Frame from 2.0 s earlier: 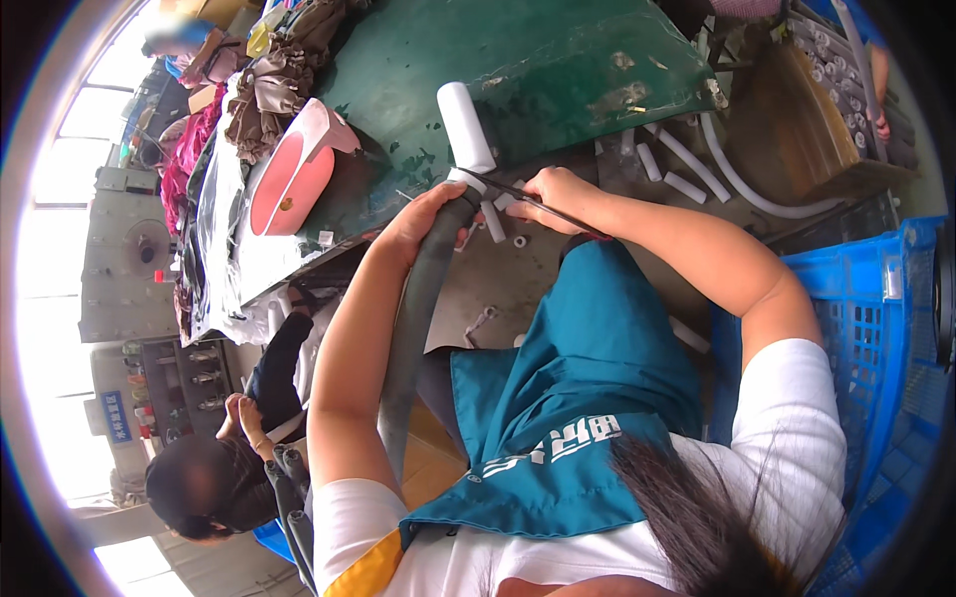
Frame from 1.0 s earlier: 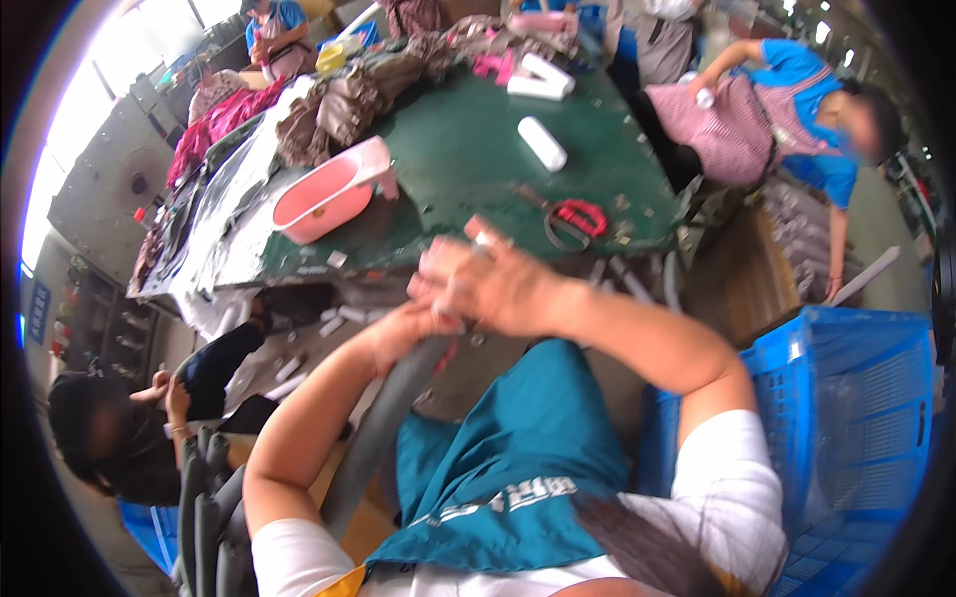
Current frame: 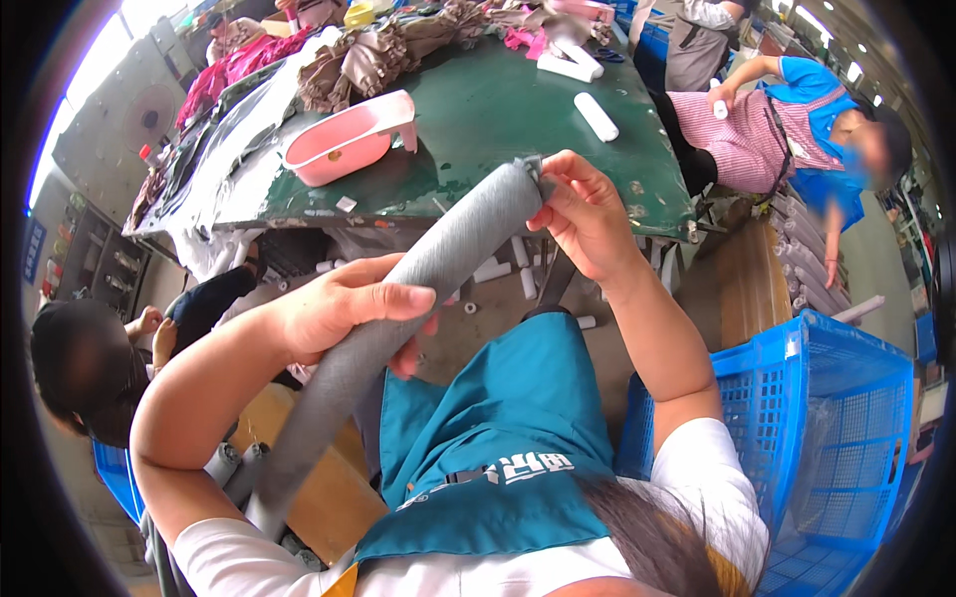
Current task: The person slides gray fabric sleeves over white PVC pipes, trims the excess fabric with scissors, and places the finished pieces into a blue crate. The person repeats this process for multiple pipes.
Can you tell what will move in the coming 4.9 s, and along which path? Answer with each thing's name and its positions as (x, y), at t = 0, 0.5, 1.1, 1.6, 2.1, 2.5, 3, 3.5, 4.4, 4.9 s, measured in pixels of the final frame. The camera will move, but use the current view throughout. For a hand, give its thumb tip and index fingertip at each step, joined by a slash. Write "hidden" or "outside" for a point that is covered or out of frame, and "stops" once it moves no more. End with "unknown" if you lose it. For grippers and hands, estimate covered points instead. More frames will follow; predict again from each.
gray fabric-covered tube: (373, 331) (525, 244) (537, 271) (402, 282) (347, 258) (161, 530) hidden hidden hidden hidden
gray fabric sleeve: hidden hidden hidden hidden hidden hidden hidden hidden (255, 168) (279, 149)
left hand: (433, 297)/(444, 299) (588, 263)/(612, 190) (547, 298)/(568, 247) (481, 318)/(510, 279) (474, 306)/(478, 285) (192, 479)/(176, 456) (275, 475)/(241, 406) (301, 280)/(299, 265) (246, 180)/(240, 175) (269, 176)/(261, 178)
right hand: (561, 183)/(531, 162) (767, 180)/(752, 176) (597, 274)/(602, 272) (526, 314)/(523, 296) (523, 313)/(537, 318) (407, 344)/(415, 348) (440, 276)/(446, 285) (468, 222)/(466, 189) unknown

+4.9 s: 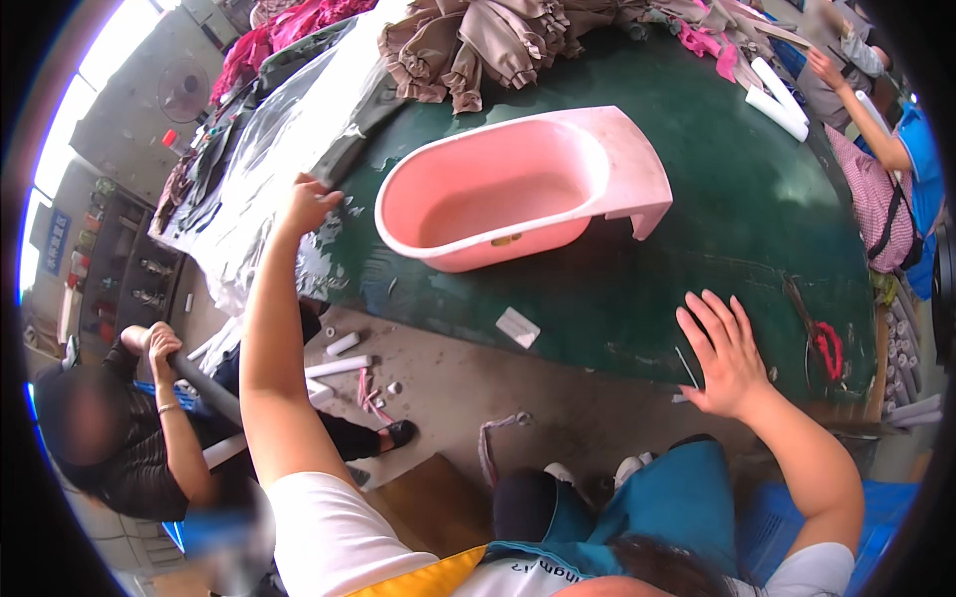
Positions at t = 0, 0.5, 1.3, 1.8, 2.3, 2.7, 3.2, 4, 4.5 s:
gray fabric sleeve: (344, 154) (380, 148) (335, 196) (448, 139) (361, 248) (303, 340) (592, 430) (636, 433) (622, 405)
left hand: (330, 197)/(317, 197) (379, 191)/(349, 150) (462, 194)/(439, 184) (444, 128)/(445, 117) (383, 134)/(370, 149) (385, 328)/(389, 339) (574, 422)/(568, 401) (469, 360)/(471, 362) (368, 265)/(364, 257)
right hand: (688, 388)/(681, 313) (674, 371)/(675, 306) (667, 366)/(675, 302) (658, 366)/(663, 300) (662, 357)/(665, 299) (665, 351)/(667, 295) (669, 338)/(669, 287) (650, 378)/(637, 385) (646, 389)/(636, 389)

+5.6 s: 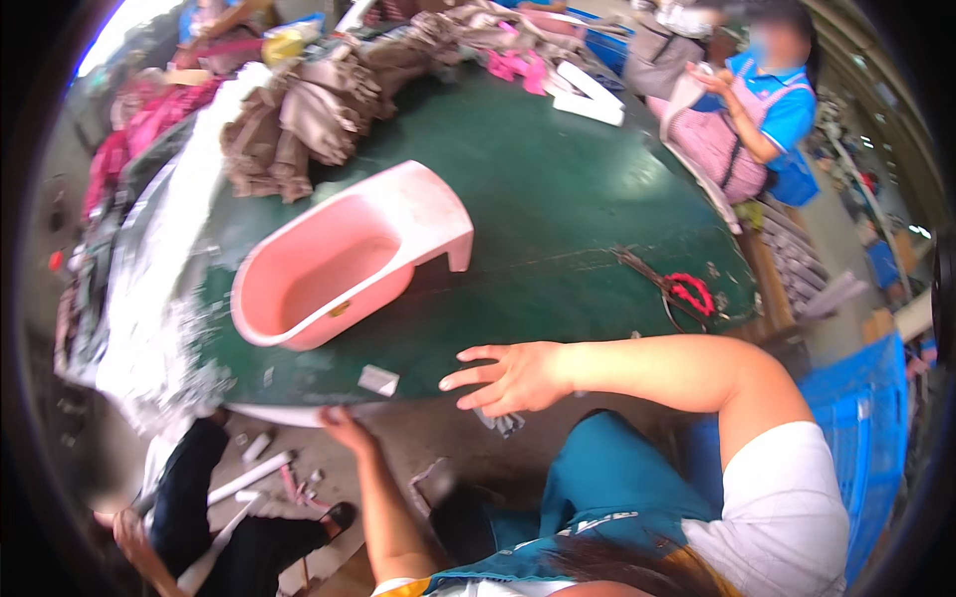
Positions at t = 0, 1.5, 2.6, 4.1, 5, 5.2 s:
gray fabric sleeve: (502, 421) (596, 440) (666, 529) (655, 441) (600, 486) (610, 488)
long white tube: (291, 416) (393, 565) (623, 543) (782, 541) (691, 572) (691, 572)
left hand: (341, 401)/(329, 397) (318, 588)/(298, 573) (633, 533)/(646, 523) (664, 449)/(656, 434) (600, 491)/(579, 488) (607, 499)/(601, 491)
right hand: (511, 404)/(502, 405) (604, 417)/(583, 417) (668, 545)/(666, 523) (825, 464)/(795, 415) (628, 468)/(633, 468) (621, 491)/(622, 489)

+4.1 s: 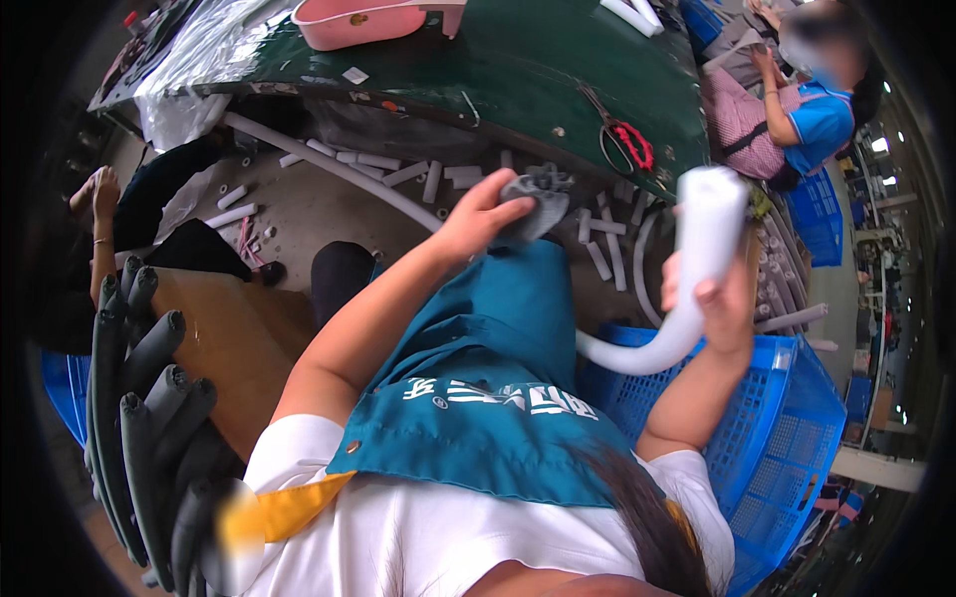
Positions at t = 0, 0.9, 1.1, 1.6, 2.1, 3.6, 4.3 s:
gray fabric sleeve: (535, 201) (472, 233) (481, 245) (473, 244) (499, 248) (460, 258) (463, 249)
long white tube: (620, 358) (505, 356) stops
left hand: (539, 212)/(540, 199) (469, 235)/(453, 224) (474, 257)/(475, 255) (459, 268)/(463, 260) (479, 265)/(465, 266) (460, 269)/(443, 266) (455, 266)/(445, 249)
right hand: (706, 287)/(683, 232) (506, 234)/(510, 238) (488, 247)/(490, 249) (469, 266)/(476, 260) (508, 249)/(520, 247) (474, 266)/(477, 255) (474, 259)/(484, 255)

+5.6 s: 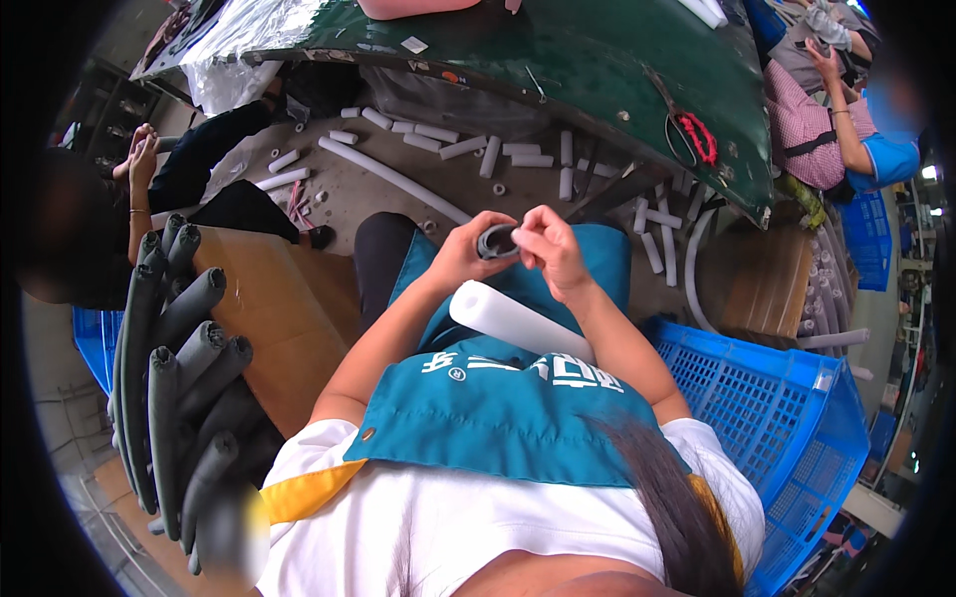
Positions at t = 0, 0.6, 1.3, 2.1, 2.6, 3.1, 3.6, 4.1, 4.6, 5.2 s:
gray fabric sleeve: (497, 240) (476, 225) (492, 229) (499, 226) (487, 208) (445, 180) (465, 231) (453, 210) (442, 204) (449, 189)
long white tube: (535, 328) (560, 304) (553, 311) (550, 309) (555, 307) (547, 294) (534, 306) (527, 292) (530, 296) (533, 303)
left hand: (513, 263)/(512, 223) (487, 239)/(487, 209) (472, 248)/(497, 199) (484, 247)/(483, 236) (482, 221)/(510, 228) (478, 172)/(480, 179) (463, 201)/(475, 210) (472, 198)/(489, 204) (466, 203)/(482, 206) (493, 214)/(506, 216)
right hand: (516, 240)/(527, 235) (533, 261)/(532, 218) (513, 230)/(503, 227) (507, 241)/(513, 241) (528, 228)/(526, 229) (541, 304)/(544, 271) (543, 305)/(546, 306) (530, 274)/(530, 286) (520, 272)/(528, 283) (523, 271)/(530, 277)

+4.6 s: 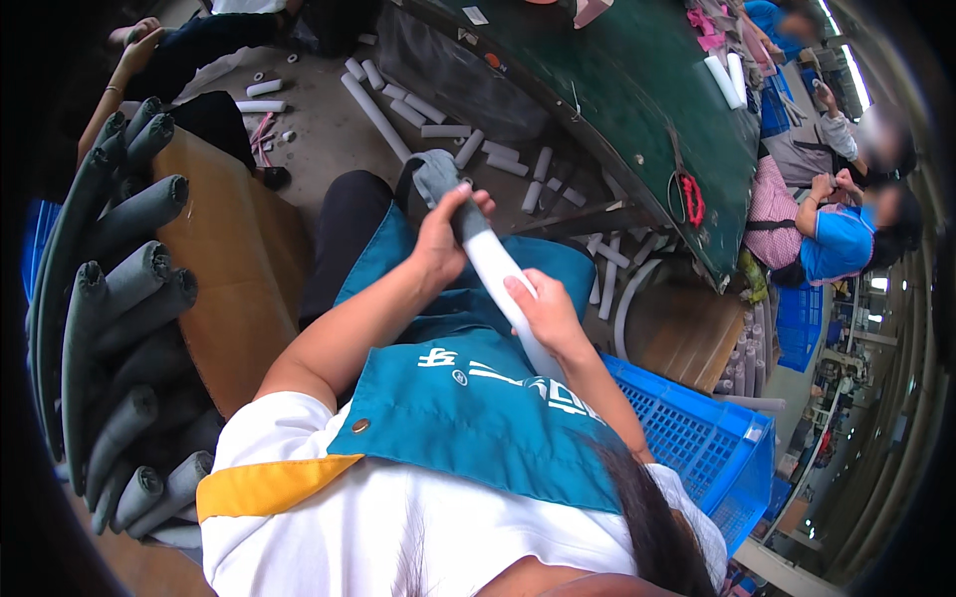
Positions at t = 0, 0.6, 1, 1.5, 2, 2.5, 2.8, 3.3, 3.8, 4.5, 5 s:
gray fabric sleeve: (441, 182) (460, 170) (453, 195) (444, 182) (452, 181) (455, 185) (444, 175) (484, 151) (476, 181) (493, 213) (488, 198)
long white tube: (517, 301) (521, 310) (516, 314) (516, 317) (502, 321) (504, 289) (525, 286) (541, 290) (516, 308) (521, 353) (519, 354)
left hand: (467, 189)/(479, 197) (498, 209)/(505, 215) (501, 215)/(501, 225) (500, 203)/(503, 215) (489, 195)/(491, 207) (459, 139)/(464, 141) (485, 191)/(487, 183) (537, 246)/(549, 234) (498, 142)/(505, 141) (499, 187)/(518, 187) (529, 258)/(540, 260)
right hand: (505, 274)/(504, 286) (511, 274)/(510, 281) (510, 267)/(505, 271) (511, 264)/(502, 270) (499, 265)/(496, 267) (476, 305)/(510, 266) (500, 279)/(528, 261) (515, 272)/(533, 252) (500, 305)/(515, 278) (513, 338)/(503, 317) (515, 321)/(505, 318)

